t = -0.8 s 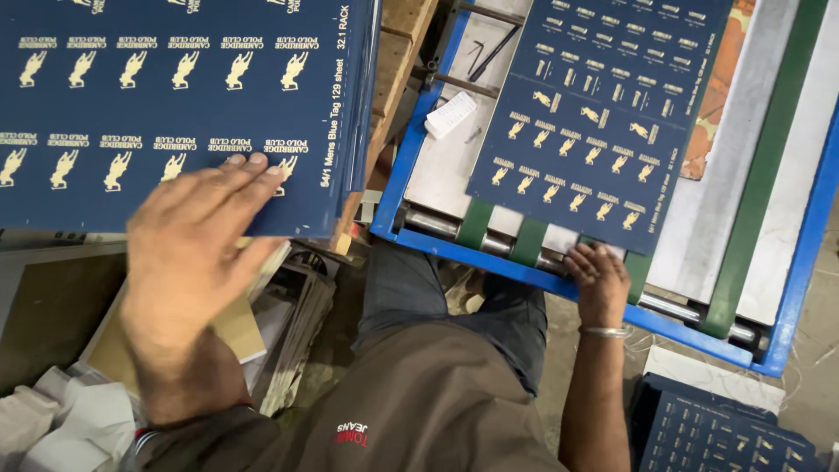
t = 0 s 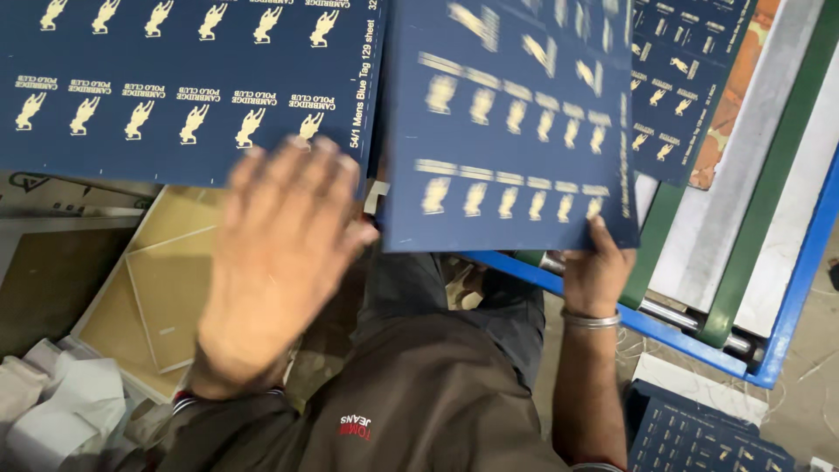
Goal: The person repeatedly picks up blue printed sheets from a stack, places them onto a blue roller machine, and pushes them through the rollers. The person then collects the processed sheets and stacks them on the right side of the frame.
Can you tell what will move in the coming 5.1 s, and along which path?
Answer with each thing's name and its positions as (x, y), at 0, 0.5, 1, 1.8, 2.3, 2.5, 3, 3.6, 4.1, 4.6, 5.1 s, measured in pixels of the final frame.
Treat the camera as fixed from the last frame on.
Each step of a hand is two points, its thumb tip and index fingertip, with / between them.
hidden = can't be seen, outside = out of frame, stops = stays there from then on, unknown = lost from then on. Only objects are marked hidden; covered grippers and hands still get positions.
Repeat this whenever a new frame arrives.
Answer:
blue printed tag sheet: (511, 115) (615, 141) (596, 165) (613, 121) (674, 94) (674, 94) hidden hidden hidden hidden hidden
blue printed tag sheet: (184, 85) (184, 85) (184, 85) (191, 100) (355, 129) (456, 128) (622, 136) (592, 164) (608, 139) (608, 119) (640, 94)
blue printed tag sheet: hidden hidden hidden hidden (61, 76) (61, 76) (61, 76) (210, 81) (195, 84) (193, 90) (342, 136)
left hand: (368, 233)/(350, 165) (304, 184)/(312, 123) (290, 194)/(306, 131) (277, 202)/(296, 144) (475, 284)/(481, 211) (415, 259)/(391, 179) (303, 182)/(302, 125) (291, 172)/(301, 126) (287, 180)/(294, 136) (275, 189)/(265, 134) (457, 280)/(464, 215)
right hand: (597, 219)/(605, 203) (643, 284)/(655, 277) (611, 319)/(619, 314) (608, 256)/(602, 251) (516, 246)/(510, 202) (583, 221)/(598, 190) (658, 270)/(674, 266) (614, 320)/(625, 311) (629, 262)/(633, 260) (600, 254)/(592, 243) (500, 243)/(492, 194)

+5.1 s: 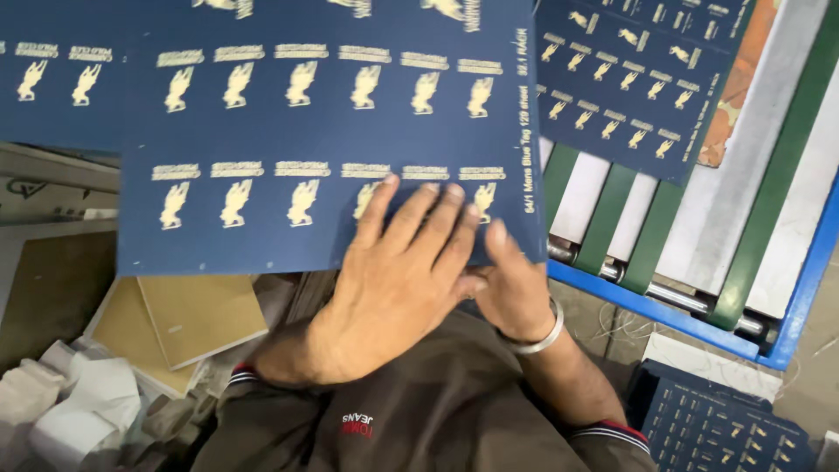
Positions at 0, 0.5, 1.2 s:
blue printed tag sheet: (334, 128) (606, 110) (596, 151)
blue printed tag sheet: (63, 72) (156, 90) (193, 75)
left hand: (454, 271)/(459, 206) (315, 147)/(289, 99) (295, 159)/(296, 98)
right hand: (497, 233)/(489, 185) (667, 237)/(687, 233) (624, 303)/(633, 293)

